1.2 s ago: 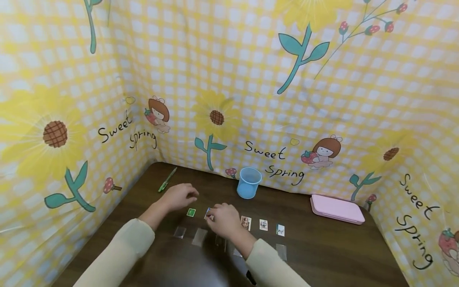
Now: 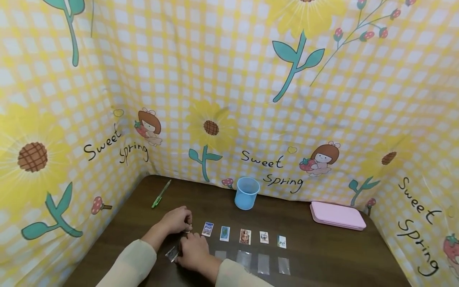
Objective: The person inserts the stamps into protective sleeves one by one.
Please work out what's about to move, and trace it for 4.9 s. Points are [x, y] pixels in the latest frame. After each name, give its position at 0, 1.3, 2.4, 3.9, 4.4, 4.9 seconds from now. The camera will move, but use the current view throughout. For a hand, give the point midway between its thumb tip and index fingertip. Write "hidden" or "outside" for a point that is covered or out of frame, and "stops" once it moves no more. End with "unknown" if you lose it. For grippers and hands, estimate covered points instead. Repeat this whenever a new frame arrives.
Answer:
green stamp: [189, 230] [187, 234] [213, 203] [225, 213] stops
clear plastic sleeve: [172, 254] hidden [221, 213] [228, 219] stops
left hand: [184, 225] [183, 226] [202, 199] [213, 211] stops
right hand: [173, 253] [169, 254] [214, 213] [223, 215] stops

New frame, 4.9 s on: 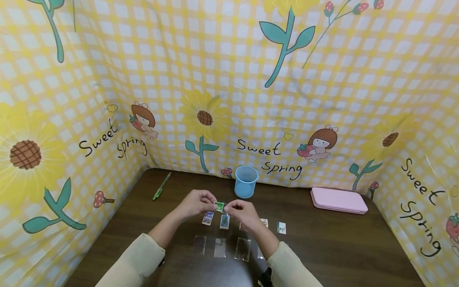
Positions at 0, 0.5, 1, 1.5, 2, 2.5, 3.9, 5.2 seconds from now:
green stamp: [219, 206] [219, 207] [219, 210] [219, 214] [209, 203] [181, 210] hidden hidden
clear plastic sleeve: [223, 208] [221, 208] [219, 211] [219, 215] [209, 204] [181, 210] hidden hidden
clear plastic sleeve: [200, 245] [200, 245] [200, 245] [200, 245] [200, 245] [200, 245] [199, 247] [210, 235]
left hand: [209, 204] [209, 203] [207, 207] [209, 211] [200, 198] [178, 204] [195, 202] [202, 213]
right hand: [219, 207] [217, 208] [215, 210] [214, 214] [204, 218] [197, 242] [197, 244] [204, 228]

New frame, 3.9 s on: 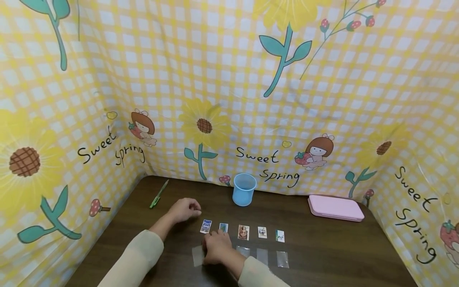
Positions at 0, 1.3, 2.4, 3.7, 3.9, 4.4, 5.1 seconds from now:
purple and white stamp: [206, 226] [206, 224] [225, 206] [226, 206] [228, 206] [227, 208] [227, 210]
clear plastic sleeve: [198, 256] [209, 243] [229, 215] stops
left hand: [193, 210] [200, 220] [218, 204] [218, 204] [218, 204] [219, 206] [219, 209]
right hand: [196, 253] [203, 236] [224, 218] [226, 219] stops

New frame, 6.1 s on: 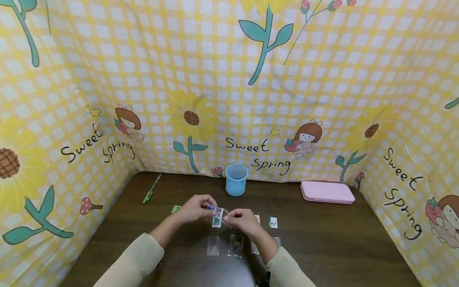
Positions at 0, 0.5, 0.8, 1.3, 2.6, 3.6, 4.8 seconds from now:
purple and white stamp: [215, 210] [214, 212] [215, 212] [217, 214] [221, 212] [227, 215] [226, 216]

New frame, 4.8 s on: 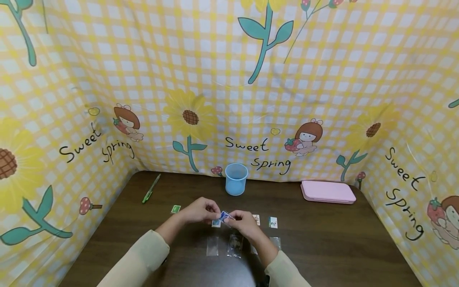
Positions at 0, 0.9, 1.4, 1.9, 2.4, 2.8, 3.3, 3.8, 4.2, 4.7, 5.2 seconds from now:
purple and white stamp: [225, 216] [195, 213] [196, 214] hidden hidden hidden [197, 218] [197, 218] [197, 218] hidden hidden
blue stamp: [216, 223] [216, 223] [216, 223] [216, 223] [216, 220] [216, 220] [216, 205] [220, 199] [222, 202] [221, 205] [220, 207]
clear plastic sleeve: [226, 217] [195, 215] [196, 215] hidden hidden hidden [197, 219] [197, 219] [197, 219] hidden hidden
clear plastic sleeve: [212, 246] [212, 246] [212, 246] [211, 247] [215, 246] [218, 239] [225, 225] [225, 216] [226, 216] stops
left hand: [213, 215] [190, 205] [191, 207] [201, 207] [209, 216] [207, 216] [212, 203] [214, 197] [216, 201] [215, 203] [215, 204]
right hand: [219, 218] [206, 239] [207, 244] [205, 244] [209, 243] [212, 232] [218, 219] [219, 217] stops

